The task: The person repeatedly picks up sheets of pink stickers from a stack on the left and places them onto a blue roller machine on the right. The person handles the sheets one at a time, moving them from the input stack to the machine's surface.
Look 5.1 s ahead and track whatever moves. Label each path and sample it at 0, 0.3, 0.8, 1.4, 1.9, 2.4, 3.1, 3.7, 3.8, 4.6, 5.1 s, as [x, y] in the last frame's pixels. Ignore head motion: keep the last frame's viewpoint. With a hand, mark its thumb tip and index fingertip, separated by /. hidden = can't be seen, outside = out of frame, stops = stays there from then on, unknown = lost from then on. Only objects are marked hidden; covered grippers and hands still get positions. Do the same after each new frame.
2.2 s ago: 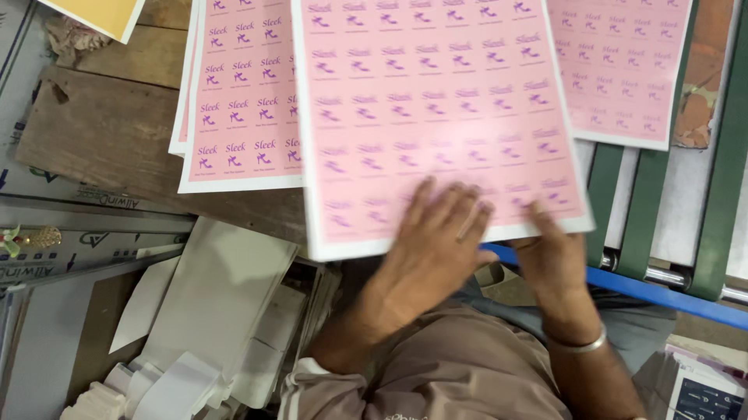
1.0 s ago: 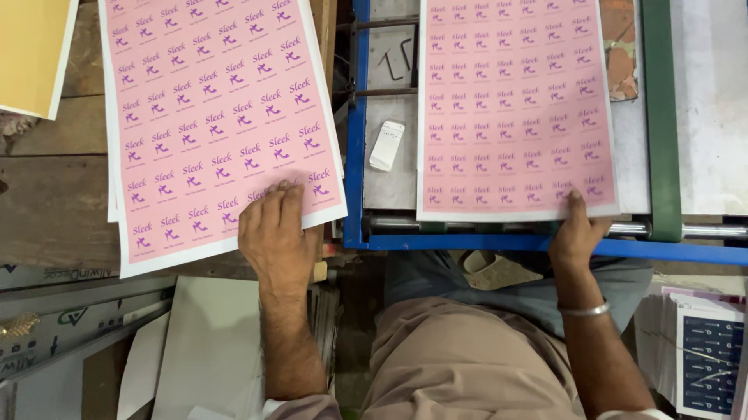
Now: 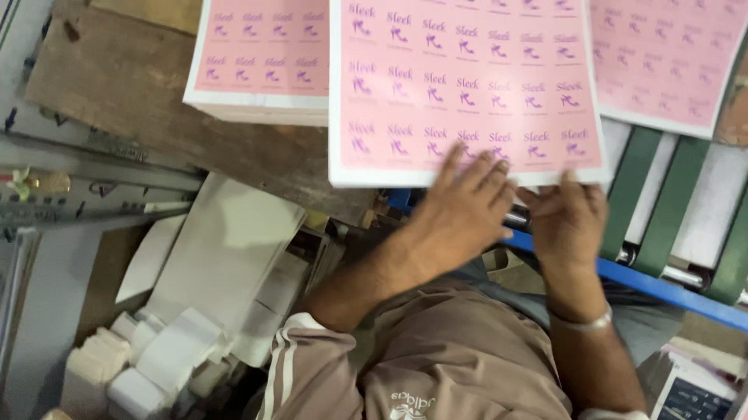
pink sticker sheet: [462, 58] [550, 81] [600, 144] [612, 82] [627, 61] [627, 61] hidden hidden hidden hidden hidden
pink sticker sheet: [267, 44] [267, 44] [298, 31] [331, 19] [358, 35] [531, 86] [598, 134] [610, 77] [610, 77] hidden hidden
pink sticker sheet: hidden hidden hidden hidden [247, 29] [247, 29] [341, 18] [341, 13] [333, 3] [615, 86] [611, 140]
pink sticker sheet: hidden hidden hidden hidden hidden hidden hidden [413, 123] [413, 123] [413, 123] [333, 15]
left hand: [503, 239]/[506, 178] [475, 219]/[487, 178] [378, 100]/[374, 70] [397, 163]/[403, 136] [392, 160]/[412, 124] [433, 192]/[421, 137] [374, 161]/[387, 137] [347, 149]/[356, 118] [327, 127]/[335, 98] [400, 164]/[393, 116] [385, 151]/[389, 128]
right hand: [564, 170]/[561, 157] [605, 181]/[627, 149] [612, 263]/[622, 253] [624, 185]/[626, 181] [556, 207]/[541, 181] [628, 194]/[642, 177] [630, 256]/[635, 251] [626, 211]/[622, 202] [617, 214]/[614, 204] [651, 205]/[669, 203] [622, 273]/[632, 265]

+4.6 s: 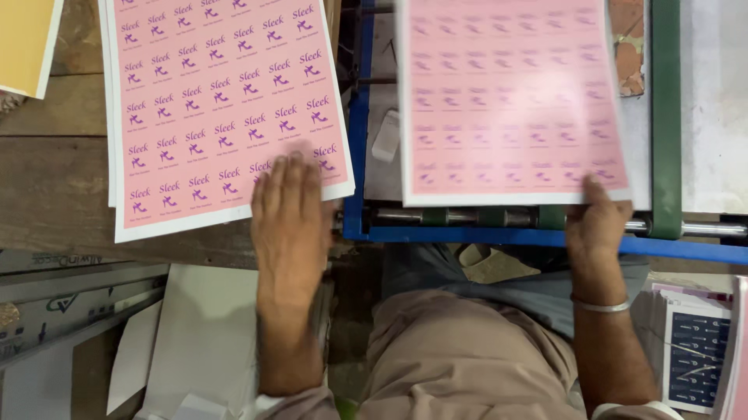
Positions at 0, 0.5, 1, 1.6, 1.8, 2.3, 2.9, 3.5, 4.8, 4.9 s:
pink sticker sheet: [512, 82] [526, 129] [525, 81] [502, 53] [502, 53] [502, 53] hidden hidden hidden hidden
pink sticker sheet: [224, 91] [231, 89] [232, 94] [296, 105] [359, 108] [541, 93] [523, 100] [520, 58] hidden hidden
pink sticker sheet: hidden hidden hidden [146, 123] [146, 123] [146, 123] [240, 92] [197, 133] [526, 123] [528, 109]
pink sticker sheet: hidden hidden hidden hidden hidden hidden hidden [330, 151] [233, 92] [235, 93]
left hand: [338, 205]/[316, 163] [321, 195]/[316, 174] [326, 219]/[319, 183] [374, 222]/[373, 184] [457, 255]/[442, 201] [315, 194]/[309, 164] [316, 211]/[317, 180] [288, 188]/[285, 156] [314, 201]/[315, 174] [314, 207]/[316, 177]
right hand: [591, 172]/[609, 165] [589, 241]/[596, 231] [583, 172]/[591, 166] [487, 228]/[464, 195] [487, 194]/[485, 168] [606, 199]/[624, 187] [585, 197]/[598, 193] [553, 184]/[544, 171] [593, 235]/[598, 231] [593, 219]/[599, 215]

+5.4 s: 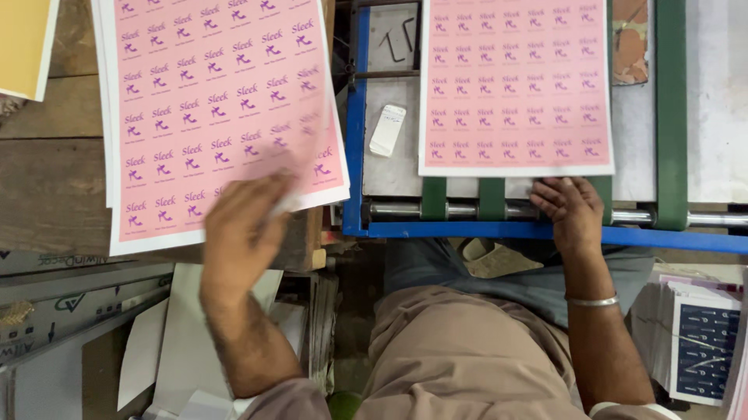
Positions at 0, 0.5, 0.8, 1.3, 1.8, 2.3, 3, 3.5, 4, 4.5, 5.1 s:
pink sticker sheet: [220, 96] [332, 115] [417, 101] [537, 125] [520, 94] [513, 65] [513, 65] hidden hidden hidden hidden
pink sticker sheet: [327, 169] [327, 169] [327, 169] [222, 95] [223, 96] [196, 97] [463, 86] [521, 127] [519, 93] [519, 49] [519, 49]
pink sticker sheet: hidden hidden hidden hidden hidden [296, 132] [296, 132] [223, 96] [226, 98] [206, 95] [392, 97]
left hand: [277, 209]/[281, 174] [453, 246]/[447, 201] [388, 247]/[370, 206] [307, 198]/[312, 176] [306, 206]/[313, 181] [234, 181]/[229, 157] [351, 219]/[324, 180] [307, 194]/[306, 175] [312, 206]/[311, 180] [246, 184]/[242, 163] [410, 260]/[401, 218]
right hand: [566, 182]/[560, 174] [465, 223]/[451, 187] [551, 180]/[554, 158] [612, 234]/[621, 224] [592, 191]/[599, 183] [570, 184]/[564, 172] [562, 168]/[579, 149] [583, 241]/[598, 228] [581, 186]/[592, 181] [559, 192]/[554, 181] [533, 175]/[539, 151]

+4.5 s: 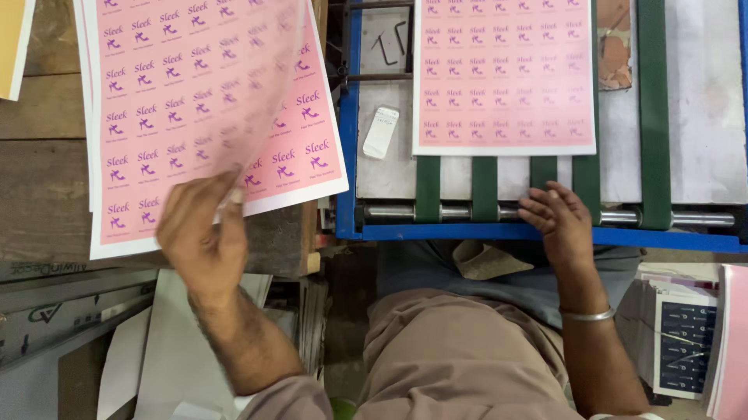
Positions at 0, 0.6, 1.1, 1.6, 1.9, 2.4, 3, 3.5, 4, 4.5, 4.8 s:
pink sticker sheet: [199, 99] [393, 100] [522, 118] [514, 90] [512, 68] [476, 51] [476, 51] hidden hidden hidden hidden
pink sticker sheet: [298, 140] [298, 140] [298, 140] [214, 96] [212, 92] [170, 118] [454, 82] [505, 116] [505, 65] [505, 31] [505, 31]
pink sticker sheet: hidden hidden hidden hidden hidden [285, 134] [285, 134] [206, 100] [208, 98] [242, 96] [345, 98]
left hand: [241, 189]/[236, 168] [409, 262]/[399, 220] [306, 196]/[308, 175] [307, 206]/[310, 182] [308, 219]/[305, 179] [225, 174]/[209, 147] [356, 218]/[332, 178] [295, 215]/[297, 180] [300, 219]/[302, 184] [315, 213]/[322, 171] [435, 251]/[419, 204]
right hand: [552, 189]/[547, 179] [527, 173]/[533, 149] [591, 223]/[604, 209] [575, 184]/[582, 178] [564, 173]/[557, 166] [520, 191]/[508, 178] [573, 156]/[577, 134] [585, 221]/[598, 205] [573, 157]/[574, 153] [490, 205]/[474, 183] [477, 187]/[471, 162]

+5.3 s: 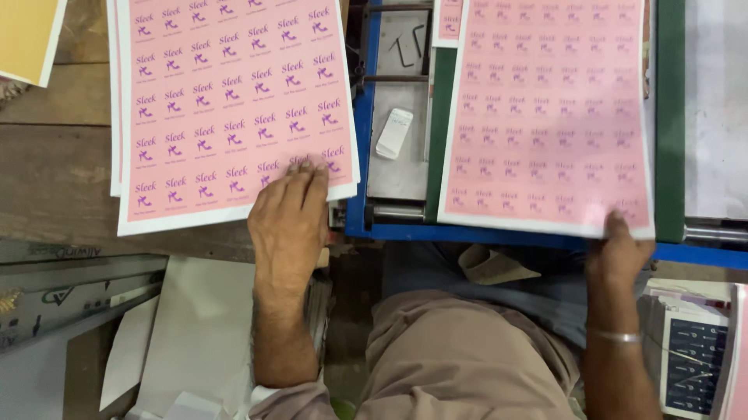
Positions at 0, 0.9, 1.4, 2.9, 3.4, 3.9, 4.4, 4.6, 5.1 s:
pink sticker sheet: [549, 99] [529, 75] [540, 58] hidden hidden hidden hidden hidden hidden
pink sticker sheet: [236, 87] [246, 85] [343, 107] [526, 81] [535, 42] [535, 42] [535, 42] [535, 42] hidden
pink sticker sheet: hidden hidden [166, 114] [241, 89] [273, 91] [434, 94] [535, 136] [533, 136] [542, 86]
pink sticker sheet: hidden hidden hidden hidden [145, 124] [145, 124] [235, 86] [238, 73] [249, 80]
left hand: [318, 193]/[321, 168] [321, 220]/[320, 186] [432, 228]/[435, 191] [332, 212]/[331, 182] [353, 202]/[350, 172] [403, 242]/[385, 199] [317, 197]/[324, 170] [316, 204]/[324, 174] [333, 224]/[324, 178]
right hand: [614, 213]/[628, 201] [572, 185]/[563, 180] [491, 223]/[475, 191] [577, 187]/[574, 182] [514, 217]/[497, 196] [561, 179]/[568, 155] [601, 242]/[613, 228] [587, 246]/[592, 235] [581, 186]/[582, 178]

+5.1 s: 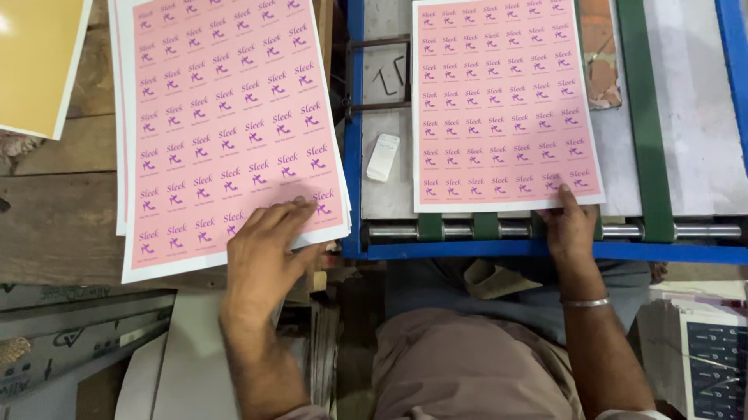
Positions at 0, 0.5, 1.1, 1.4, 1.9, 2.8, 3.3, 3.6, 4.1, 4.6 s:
pink sticker sheet: [503, 99] [514, 65] [514, 65] [514, 65] [514, 65] hidden hidden hidden hidden hidden
pink sticker sheet: [228, 123] [203, 123] [444, 124] [520, 150] [504, 130] outside outside outside hidden hidden
pink sticker sheet: hidden [229, 128] [229, 128] [229, 128] [229, 128] [232, 127] [329, 109] [472, 70] [505, 119] [506, 72]
pink sticker sheet: hidden hidden hidden hidden hidden hidden [164, 142] [164, 142] [240, 124] [248, 131]
left hand: [322, 246]/[309, 203] [239, 210]/[235, 220] [389, 367]/[381, 342] [381, 364]/[378, 341] [346, 274]/[324, 235] [318, 257]/[312, 230] [441, 243]/[434, 212] [351, 241]/[326, 207] [324, 237]/[320, 202] [333, 251]/[323, 212]
right hand: [564, 187]/[565, 179] [505, 220]/[492, 203] [564, 194]/[572, 178] [606, 244]/[615, 231] [569, 220]/[571, 216] [561, 166]/[565, 161] [452, 191]/[437, 176] [554, 156]/[562, 139] [573, 208]/[586, 207] [562, 153]/[564, 146]

